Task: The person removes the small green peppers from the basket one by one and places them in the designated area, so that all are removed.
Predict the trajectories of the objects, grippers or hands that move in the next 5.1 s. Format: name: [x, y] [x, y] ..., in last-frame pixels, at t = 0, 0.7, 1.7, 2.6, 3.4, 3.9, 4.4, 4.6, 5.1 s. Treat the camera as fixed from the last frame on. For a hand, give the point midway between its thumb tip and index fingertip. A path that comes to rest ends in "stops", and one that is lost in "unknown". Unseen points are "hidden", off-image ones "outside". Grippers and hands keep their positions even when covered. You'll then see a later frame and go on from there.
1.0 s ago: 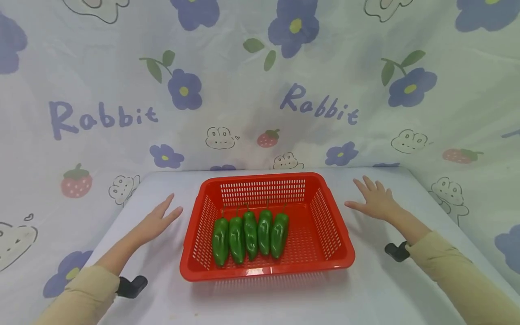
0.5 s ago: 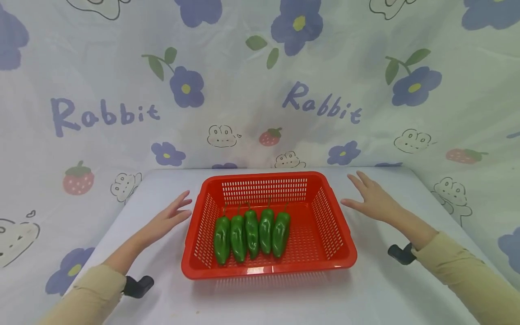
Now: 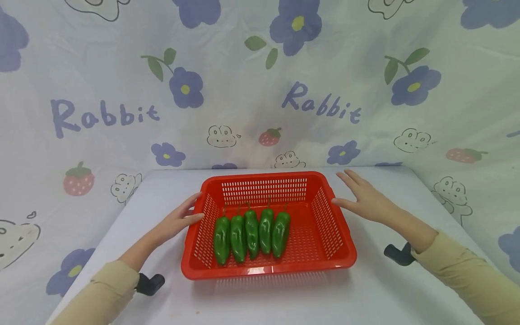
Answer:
green pepper: [281, 234] [281, 234] [281, 234] [281, 234] [283, 234] [284, 233] [283, 226] [283, 225] [280, 222]
right hand: [327, 188] [308, 181] [280, 191] [272, 213] [268, 220] [267, 222] [267, 215] [267, 212] [265, 207]

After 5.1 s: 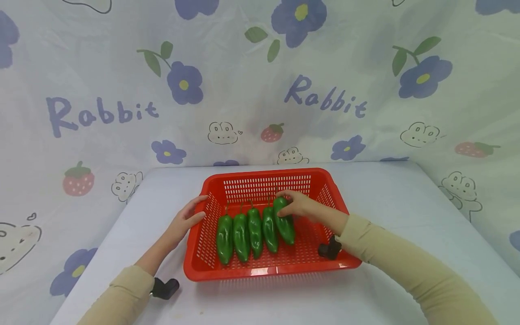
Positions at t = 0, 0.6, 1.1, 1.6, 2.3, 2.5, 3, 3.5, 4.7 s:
green pepper: [284, 221] [286, 209] [298, 195] [317, 183] [343, 175] [348, 176] [352, 183] [351, 193] [354, 205]
right hand: [268, 206] [272, 193] [284, 177] [304, 164] [332, 156] [336, 158] [342, 167] [340, 178] [344, 192]

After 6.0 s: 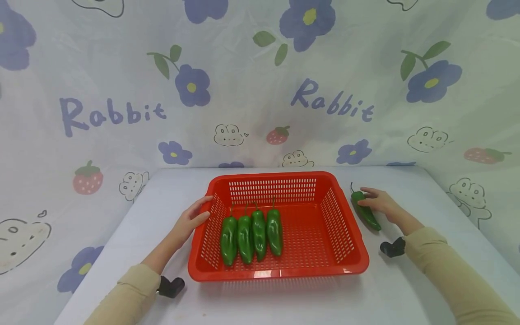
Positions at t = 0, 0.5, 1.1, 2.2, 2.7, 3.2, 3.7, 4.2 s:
right hand: [354, 196] [358, 184] [350, 169] [309, 174] [291, 183] [277, 196] [270, 206] [264, 212]

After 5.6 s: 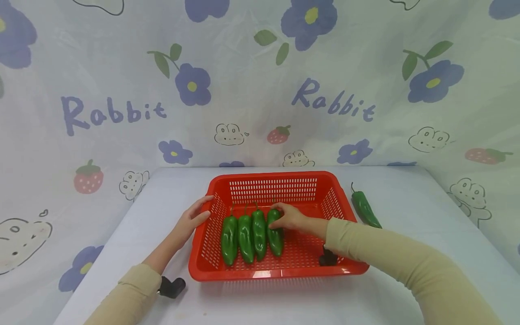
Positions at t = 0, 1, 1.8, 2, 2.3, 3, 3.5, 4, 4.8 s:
green pepper: [275, 232] [276, 224] [287, 206] [291, 204] [296, 202] [314, 198] [328, 188] [350, 178] [369, 175]
right hand: [261, 219] [261, 208] [274, 189] [278, 187] [284, 185] [302, 180] [318, 169] [341, 159] [362, 158]

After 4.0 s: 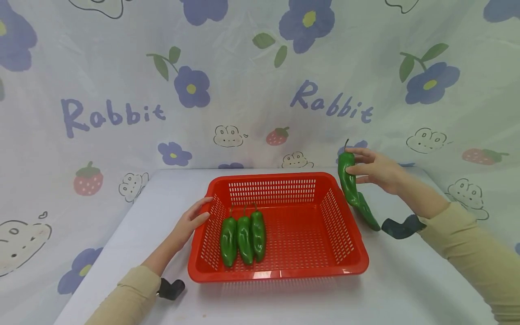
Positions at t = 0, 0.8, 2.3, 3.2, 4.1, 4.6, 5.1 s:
green pepper: [348, 179] [369, 177] [379, 197] [378, 211] [375, 211] stops
right hand: [339, 160] [360, 159] [371, 182] [367, 196] [364, 196] [367, 189] [372, 184]

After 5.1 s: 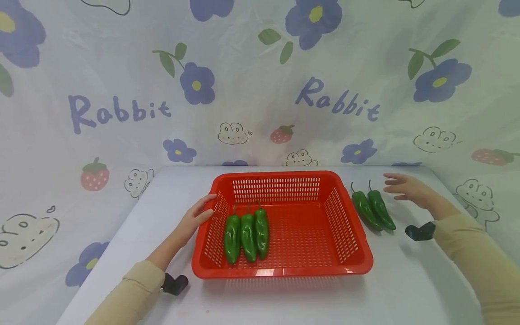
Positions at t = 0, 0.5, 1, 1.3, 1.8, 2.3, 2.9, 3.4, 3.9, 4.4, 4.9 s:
right hand: [377, 183] [382, 174] [377, 167] [368, 162] [349, 156] [319, 159] [286, 174] [267, 195] [261, 203] [256, 211] [250, 216]

